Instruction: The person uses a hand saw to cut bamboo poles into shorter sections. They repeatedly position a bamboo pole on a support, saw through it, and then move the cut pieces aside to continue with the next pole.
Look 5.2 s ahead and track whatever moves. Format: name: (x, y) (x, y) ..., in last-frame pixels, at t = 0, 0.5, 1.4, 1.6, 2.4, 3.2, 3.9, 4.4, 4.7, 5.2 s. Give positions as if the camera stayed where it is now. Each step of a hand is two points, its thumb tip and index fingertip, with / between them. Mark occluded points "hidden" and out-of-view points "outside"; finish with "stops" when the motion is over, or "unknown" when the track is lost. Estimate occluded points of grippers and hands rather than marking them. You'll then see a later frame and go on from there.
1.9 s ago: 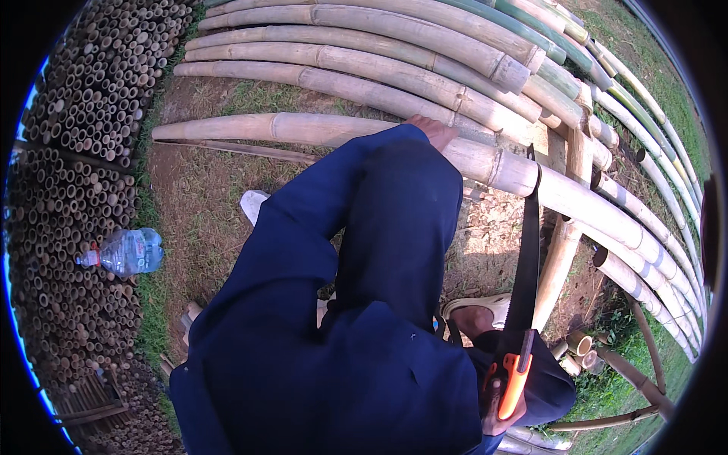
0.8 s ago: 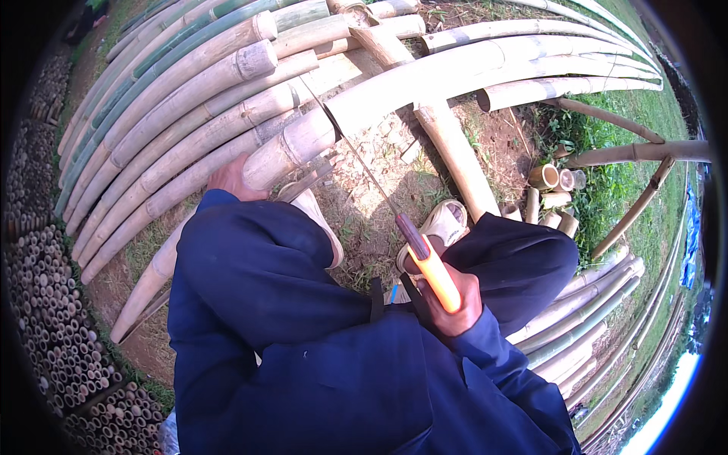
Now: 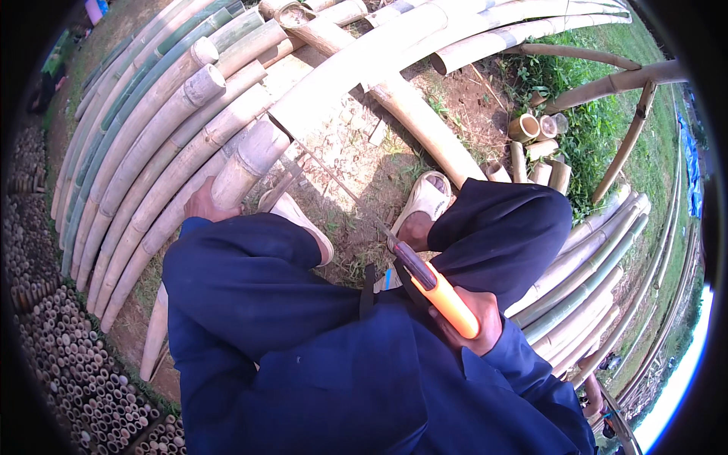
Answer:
hand saw with orange handle: (387, 235) (362, 219) (324, 176) (362, 211) (379, 229) (390, 238) (338, 184) (368, 205) (442, 234) (597, 205)
short bamboo section: (216, 205) (216, 198) (215, 198) (217, 200) (215, 198) (219, 204) (216, 200) (219, 203) (191, 189) (231, 182)
left hand: (238, 209)/(212, 179) (234, 209)/(208, 179) (230, 205)/(206, 173) (234, 207)/(209, 178) (230, 205)/(206, 174) (233, 208)/(208, 177) (232, 207)/(209, 177) (234, 213)/(211, 182) (212, 193)/(188, 166) (243, 192)/(225, 167)
right hand: (416, 292)/(413, 277) (403, 283)/(398, 268) (379, 255)/(373, 241) (399, 273)/(393, 260) (407, 277)/(404, 265) (416, 292)/(405, 265) (391, 263)/(387, 250) (411, 266)/(412, 259) (499, 310)/(506, 297) (597, 289)/(604, 272)

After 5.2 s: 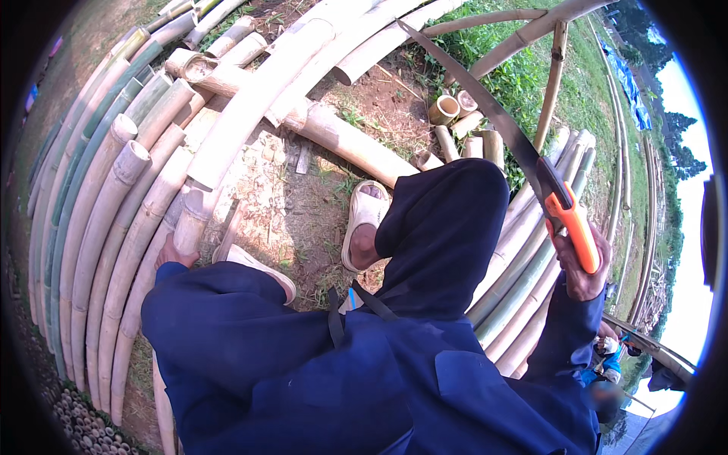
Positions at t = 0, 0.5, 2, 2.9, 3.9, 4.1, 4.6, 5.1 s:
hand saw with orange handle: (532, 162) (503, 213) hidden hidden (486, 181) stops
short bamboo section: (182, 248) (204, 254) (198, 309) (142, 244) (58, 196) stops
left hand: (195, 255)/(172, 235) (210, 265)/(187, 245) (178, 321)/(159, 337) (96, 323)/(105, 304) (164, 332)/(170, 306) (169, 344)/(155, 311) (168, 302)/(171, 284) (147, 307)/(153, 301)
right hand: (557, 242)/(559, 223) (487, 256)/(496, 251) (257, 150)/(268, 151) (346, 91)/(335, 91) (243, 156)/(214, 132) (315, 143)/(304, 114) (368, 146)/(388, 136) (400, 144)/(404, 136)

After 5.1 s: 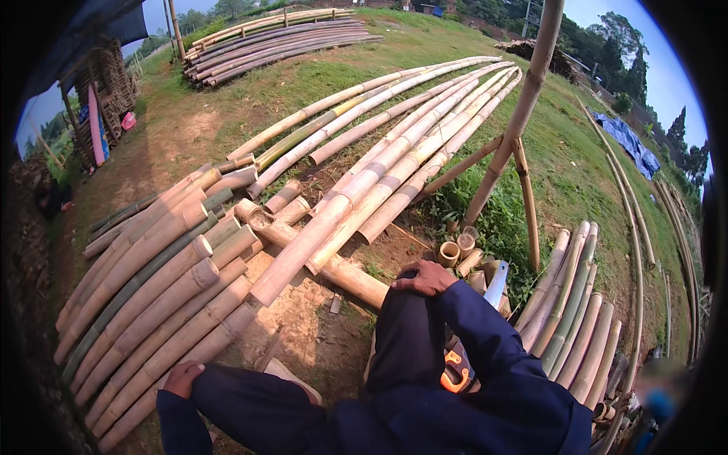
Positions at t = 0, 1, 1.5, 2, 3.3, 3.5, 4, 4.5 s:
long bamboo pole: (370, 176) (370, 176) (370, 176) (370, 176) (370, 180) (345, 194) (298, 253) (283, 260)
left hand: (198, 366)/(202, 366) (220, 309)/(214, 297) (227, 310)/(217, 298) (242, 288)/(232, 282) (307, 271)/(289, 251) (269, 309)/(252, 286) (190, 422)/(172, 397) (184, 415)/(170, 389)
right hand: (394, 285)/(402, 280) (360, 266)/(364, 263) (366, 260)/(371, 258) (358, 259)/(361, 253) (363, 265)/(366, 256) (340, 271)/(341, 261) (331, 287)/(330, 275) (348, 274)/(346, 262)

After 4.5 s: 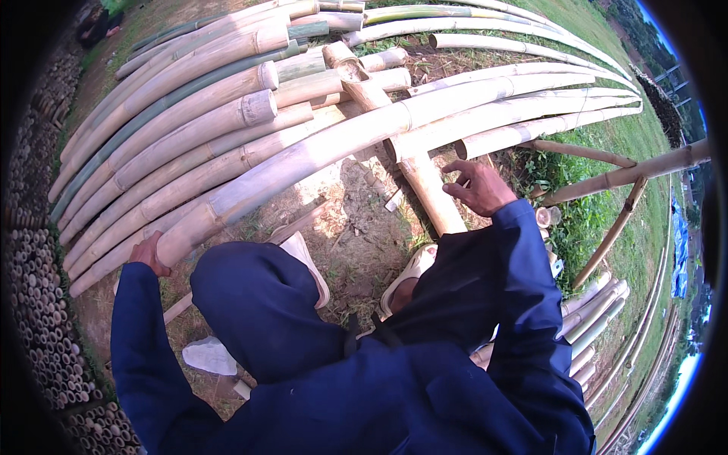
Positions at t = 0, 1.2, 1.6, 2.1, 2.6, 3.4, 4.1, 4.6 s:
long bamboo pole: (370, 129) (381, 119) (371, 125) (323, 146) (276, 168) (326, 146) (252, 180) (224, 200)
thin bamboo measuring strip: (182, 305) (182, 305) (182, 305) (182, 305) (182, 305) (182, 305) (182, 305) (206, 291)
left hand: (168, 274)/(162, 240) (328, 161)/(318, 132) (295, 184)/(286, 147) (174, 255)/(167, 225) (246, 249)/(233, 233) (336, 158)/(329, 133) (228, 221)/(218, 185) (228, 274)/(225, 291)
right hand: (447, 187)/(448, 171) (461, 206)/(465, 189) (445, 203)/(448, 182) (453, 215)/(453, 197) (417, 201)/(407, 181) (417, 214)/(415, 183) (386, 232)/(373, 202) (335, 214)/(326, 196)

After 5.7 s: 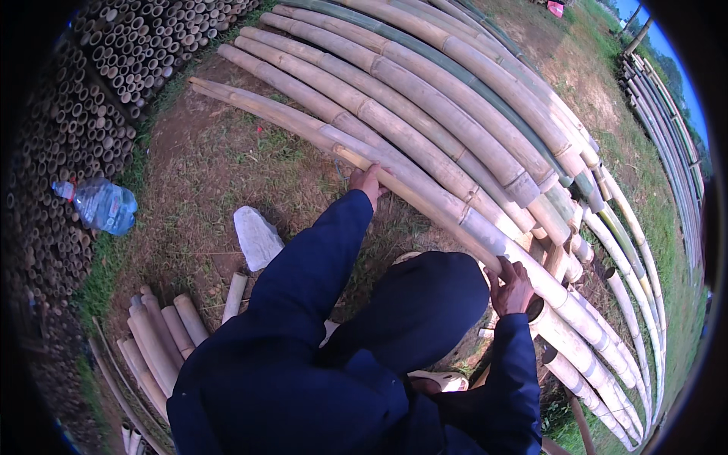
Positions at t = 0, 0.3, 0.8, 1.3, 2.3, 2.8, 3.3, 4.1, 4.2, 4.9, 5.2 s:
hand saw with orange handle: hidden hidden hidden hidden outside outside outside (504, 375) (503, 370) (494, 363) (497, 359)
long bamboo pole: (472, 222) (472, 222) (472, 222) (472, 222) (540, 272) (542, 283) (545, 286) (530, 270) (531, 271) (525, 266) (524, 265)
thin bamboo measuring strip: (358, 162) (370, 155) (395, 162) (383, 157) (412, 177) (433, 187) (416, 177) (413, 177) (410, 176) stops
left hand: (376, 161)/(376, 161) (384, 153)/(388, 155) (404, 176)/(391, 179) (443, 232)/(455, 200) (438, 227)/(458, 190) (421, 211)/(446, 182) (426, 215)/(446, 187) (430, 218)/(454, 191) stops
right hand: (489, 272)/(502, 257) (504, 263)/(518, 248) (497, 252)/(505, 238) (497, 252)/(504, 236) (488, 429)/(495, 428) (407, 428)/(413, 431) (409, 444)/(414, 449) (471, 419)/(472, 420) (472, 410)/(473, 413) (464, 402)/(467, 399) (463, 401)/(470, 396)

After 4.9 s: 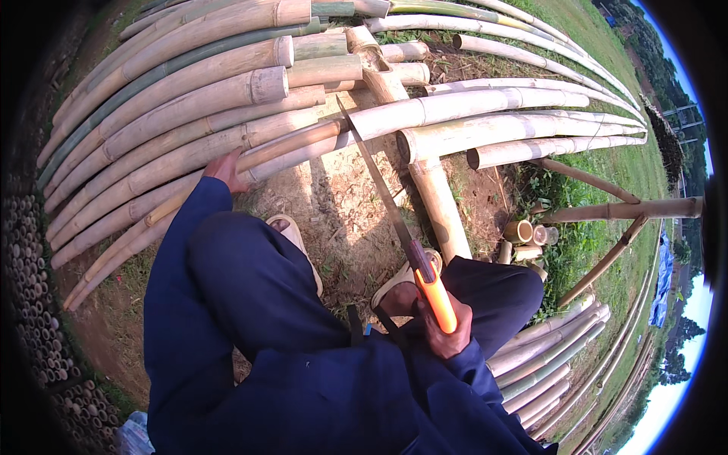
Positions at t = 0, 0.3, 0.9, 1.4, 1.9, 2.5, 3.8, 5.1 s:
hand saw with orange handle: (407, 239) (403, 234) (406, 240) (394, 208) (404, 212) (394, 217) (403, 277) (400, 284)
long bamboo pole: (347, 130) (346, 129) (345, 130) (343, 129) (332, 134) (351, 128) (356, 154) (360, 159)
thin bamboo measuring strip: (193, 191) (192, 189) (190, 193) (184, 196) (145, 328) stops
left hand: (245, 189)/(240, 147) (243, 190)/(239, 147) (244, 188)/(236, 147) (248, 189)/(234, 142) (247, 213)/(231, 183) (322, 165)/(307, 125) (325, 189)/(315, 154) (333, 186)/(319, 159)
right hand: (418, 298)/(420, 292) (416, 299)/(417, 289) (418, 297)/(419, 287) (411, 281)/(413, 273) (415, 271)/(416, 259) (410, 283)/(410, 269) (414, 340)/(417, 330) (394, 307)/(396, 300)

